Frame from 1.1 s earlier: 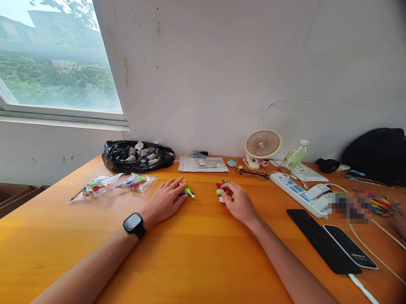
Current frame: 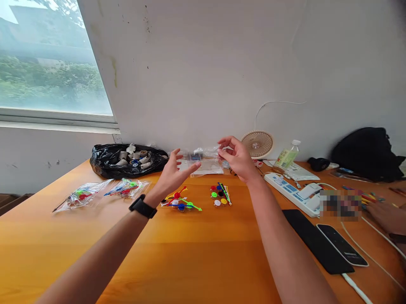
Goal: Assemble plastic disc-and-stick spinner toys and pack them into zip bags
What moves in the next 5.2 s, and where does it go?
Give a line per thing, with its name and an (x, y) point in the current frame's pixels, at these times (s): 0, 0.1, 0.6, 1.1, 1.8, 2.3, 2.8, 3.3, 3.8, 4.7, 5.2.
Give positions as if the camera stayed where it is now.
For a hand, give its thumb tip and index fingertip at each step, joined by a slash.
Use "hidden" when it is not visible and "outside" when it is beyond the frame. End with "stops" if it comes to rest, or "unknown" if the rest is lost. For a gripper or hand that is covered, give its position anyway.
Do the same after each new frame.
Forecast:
clear zip bag: (203, 159) (203, 149) (199, 148) (199, 163) (204, 155) (201, 173) (197, 169) (197, 174) (198, 178) (194, 179) (191, 171)
left hand: (199, 166)/(183, 150) (206, 156)/(195, 146) (192, 153)/(185, 152) (189, 163)/(185, 155) (205, 158)/(206, 150) (206, 167)/(202, 170) (201, 179)/(207, 165) (198, 190)/(211, 178) (194, 192)/(210, 173) (176, 206)/(198, 165) (184, 193)/(196, 170)
right hand: (218, 149)/(219, 143) (218, 147)/(223, 134) (213, 153)/(214, 143) (218, 176)/(211, 172) (214, 152)/(207, 142) (210, 161)/(215, 159) (209, 170)/(203, 169) (210, 191)/(195, 179) unknown

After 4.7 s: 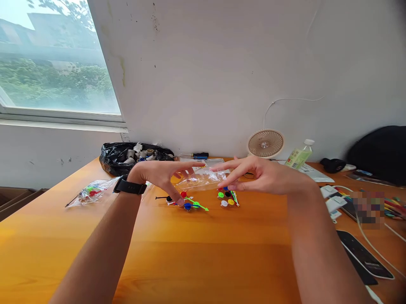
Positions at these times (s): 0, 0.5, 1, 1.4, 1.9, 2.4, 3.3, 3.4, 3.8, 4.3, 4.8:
clear zip bag: (202, 178) (198, 170) (186, 168) (179, 166) (192, 170) (198, 167) (201, 173) (202, 173) (197, 171) (182, 166) (180, 165)
blue spinner toy: (187, 206) (187, 206) (187, 206) (189, 206) (226, 157) (219, 154) (195, 180) (196, 180) hidden hidden hidden
green spinner toy: (196, 204) (196, 204) (196, 204) (197, 203) (237, 148) (229, 145) (219, 165) (218, 167) (202, 174) (187, 167) (185, 165)
red spinner toy: (183, 194) (183, 194) (183, 194) (183, 194) (183, 194) (183, 194) (183, 194) (183, 194) (183, 194) (183, 194) (197, 185)
left hand: (183, 206)/(205, 164) (192, 192)/(203, 170) unknown
right hand: (231, 190)/(220, 190) (221, 178)/(213, 174) (203, 214)/(205, 209) (203, 209)/(205, 208) (239, 153)/(242, 158) (231, 151)/(232, 155) (226, 164)/(224, 166) (224, 164)/(222, 165) (227, 157)/(226, 161) (185, 197)/(180, 195) (191, 182)/(194, 182)

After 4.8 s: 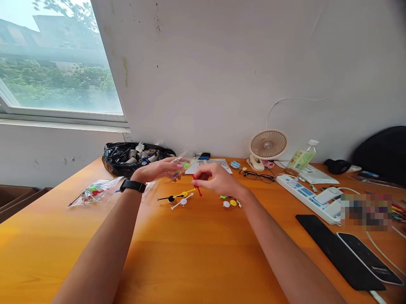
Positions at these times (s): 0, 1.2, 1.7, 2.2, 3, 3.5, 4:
clear zip bag: (181, 165) (189, 166) (186, 163) (181, 166) (198, 168) (186, 163) (179, 162)
green spinner toy: (187, 165) (194, 165) (190, 163) (195, 165) (203, 169) (188, 162) (182, 162)
red spinner toy: (198, 186) (187, 172) (182, 170) hidden hidden hidden hidden
white spinner toy: (183, 201) (183, 201) (191, 195) (201, 188) (193, 173) (179, 171) (173, 171)
left hand: (183, 167)/(191, 164) (188, 166)/(200, 163) (184, 165)/(196, 161) (183, 165)/(196, 163) (194, 170)/(210, 166) (182, 164)/(193, 160) (177, 163)/(188, 159)
right hand: (192, 183)/(195, 182) (211, 162)/(211, 168) (178, 208)/(176, 212) (192, 176)/(186, 173) (213, 148)/(205, 156) (198, 168)/(197, 171) (174, 205)/(176, 206)

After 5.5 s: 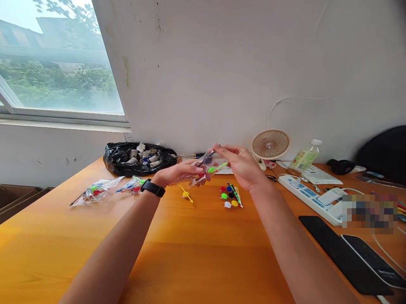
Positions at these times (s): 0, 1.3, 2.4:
clear zip bag: (206, 167) (201, 179) (201, 212)
green spinner toy: (211, 170) (205, 181) (193, 215)
left hand: (203, 171)/(209, 173) (214, 202)/(208, 161) (211, 228)/(212, 210)
right hand: (213, 145)/(210, 152) (213, 168)/(205, 170) (190, 197)/(183, 190)

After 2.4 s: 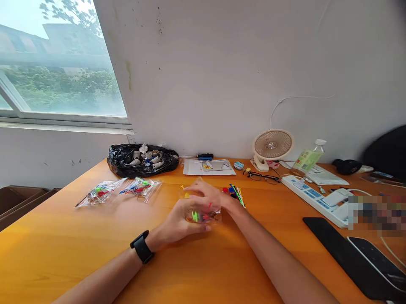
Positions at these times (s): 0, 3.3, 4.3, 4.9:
yellow spinner toy: (187, 195) hidden (206, 213) (205, 214)
left hand: (213, 229)/(214, 211) (209, 207)/(211, 205) (192, 194)/(195, 192) (199, 198)/(198, 191)
right hand: (192, 198)/(185, 191) (231, 256)/(225, 222) (222, 200)/(217, 197) (216, 202)/(215, 198)

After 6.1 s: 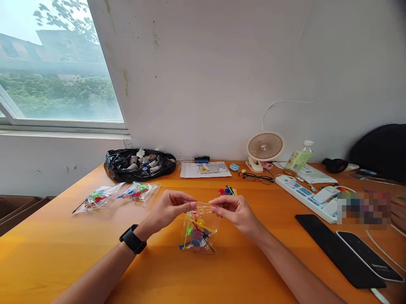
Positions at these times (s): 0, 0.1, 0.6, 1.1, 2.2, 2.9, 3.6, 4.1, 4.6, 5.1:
clear zip bag: (199, 228) (200, 228) (202, 225) (201, 226) (200, 225) (200, 223) (199, 222) (200, 226) (201, 227) (201, 237)
blue spinner toy: (196, 242) (198, 244) (199, 237) (197, 239) (195, 237) (197, 234) (196, 232) (198, 235) (199, 236) (199, 244)
green spinner toy: (189, 231) (191, 232) (192, 227) (191, 227) (190, 226) (192, 223) (191, 222) (192, 225) (193, 225) (193, 233)
black spinner toy: (206, 237) (207, 238) (209, 232) (207, 232) (205, 230) (206, 228) (205, 226) (207, 228) (208, 229) (208, 241)
left hand: (197, 205)/(198, 205) (196, 206)/(197, 205) (196, 204)/(197, 205) (196, 203)/(196, 206) (195, 204)/(194, 207) (196, 206)/(196, 203) (190, 206)/(193, 203) (189, 209)/(192, 213) (197, 208)/(196, 210) (204, 218)/(202, 221)
right hand: (212, 209)/(209, 205) (212, 210)/(210, 204) (216, 205)/(213, 206) (214, 205)/(212, 203) (214, 206)/(214, 209) (212, 206)/(213, 203) (215, 208)/(212, 210) (216, 211)/(214, 215) (212, 209)/(209, 211) (204, 217)/(204, 225)

